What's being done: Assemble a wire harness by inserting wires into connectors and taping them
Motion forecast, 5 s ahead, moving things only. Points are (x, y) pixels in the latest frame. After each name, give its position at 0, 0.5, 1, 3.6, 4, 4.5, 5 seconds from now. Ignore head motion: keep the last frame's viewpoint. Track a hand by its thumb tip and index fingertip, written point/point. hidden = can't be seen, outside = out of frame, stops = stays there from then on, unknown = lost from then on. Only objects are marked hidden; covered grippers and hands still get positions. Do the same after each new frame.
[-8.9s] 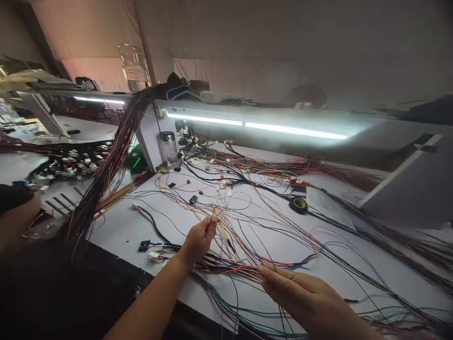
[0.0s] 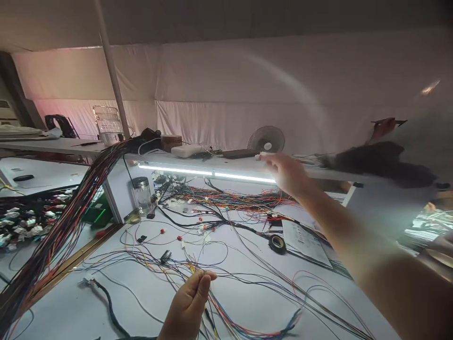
bundle of thin loose-ended wires: hidden (199, 275) (204, 276) (168, 293) (167, 278) (170, 278) (176, 257)
right hand: (266, 167)/(261, 162) (272, 160)/(260, 147) (270, 202)/(261, 201) (198, 284)/(198, 257) (166, 290)/(167, 300) (173, 285)/(172, 301) (180, 271)/(175, 282)

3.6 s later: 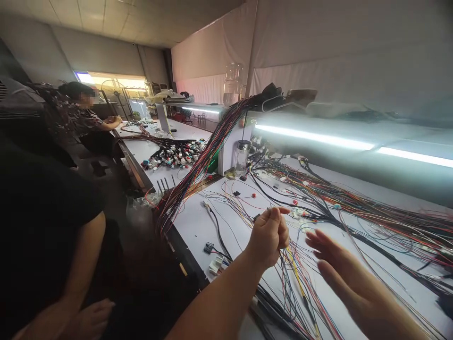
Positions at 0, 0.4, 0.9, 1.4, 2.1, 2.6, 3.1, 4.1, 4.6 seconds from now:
bundle of thin loose-ended wires: (285, 251) (272, 234) (275, 237) (279, 221) (287, 233) (281, 225) (283, 221) (284, 227) (287, 236)
paper wiring diagram: outside outside outside outside outside outside outside outside (320, 231)
left hand: (277, 207)/(287, 212) (260, 199)/(269, 203) (271, 201)/(275, 200) (283, 212)/(281, 212) (289, 218)/(287, 224) (281, 210)/(282, 212) (283, 212)/(285, 212) (285, 212)/(286, 214) (287, 220)/(289, 222)
right hand: (320, 265)/(314, 237) (270, 244)/(264, 251) (276, 243)/(271, 256) (284, 236)/(273, 242) (281, 245)/(276, 254) (320, 233)/(315, 228) outside outside (293, 260)/(290, 244)

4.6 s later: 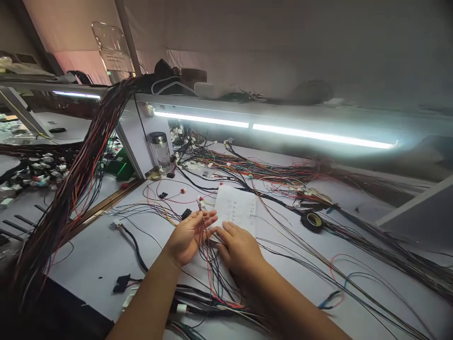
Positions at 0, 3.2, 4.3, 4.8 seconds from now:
bundle of thin loose-ended wires: (205, 231) (206, 219) (200, 220) (202, 223)
paper wiring diagram: (236, 210) (240, 235) (246, 224) (237, 223)
black tape roll: (313, 221) (313, 221) (304, 219) (255, 204)
left hand: (204, 214)/(206, 216) (224, 226)/(214, 208) (208, 225)/(204, 211) unknown
right hand: (218, 249)/(215, 233) (262, 225)/(244, 206) (307, 221)/(300, 214) (260, 212)/(250, 203)

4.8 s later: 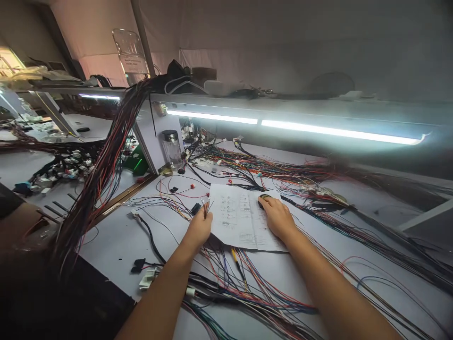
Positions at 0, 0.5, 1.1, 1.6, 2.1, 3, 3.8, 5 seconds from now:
bundle of thin loose-ended wires: (210, 215) (214, 218) (224, 226) (213, 225) (202, 225) (197, 233) (194, 245) (216, 238)
paper wiring diagram: (245, 218) (260, 222) stops
white connector with wires: (147, 280) (147, 280) (147, 302) (147, 328) (194, 225) (191, 234) hidden (202, 237)
right hand: (269, 208)/(259, 199) (228, 238)/(227, 207) (223, 230)/(217, 235) (212, 227)/(205, 231) (197, 222)/(193, 226) (195, 235)/(196, 230) (193, 252)/(195, 261) (203, 243)/(208, 256)

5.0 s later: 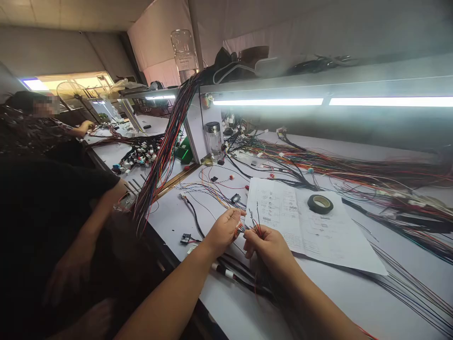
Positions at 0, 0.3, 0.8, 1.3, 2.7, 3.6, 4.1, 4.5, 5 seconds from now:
bundle of thin loose-ended wires: (258, 230) (252, 229) (252, 224) (254, 228) (265, 218) (265, 220) (268, 220) (270, 221) (270, 224)
white connector with wires: (241, 226) (243, 226) (243, 224) (244, 220) (249, 219) (249, 217) (249, 217) (243, 220) (242, 217)
left hand: (240, 210)/(246, 216) (244, 215)/(248, 219) (244, 213)/(246, 219) (244, 219)/(247, 215) (244, 218)/(250, 214) (251, 220)/(252, 215) (249, 219)/(250, 213) (245, 217)/(243, 221) (242, 218)/(246, 214)
right hand: (244, 232)/(248, 245) (244, 232)/(248, 245) (248, 227)/(244, 233) (249, 231)/(248, 245) (259, 221)/(255, 224) (257, 221)/(254, 222) (257, 222)/(252, 223) (257, 221)/(254, 218) (257, 223)/(255, 223)

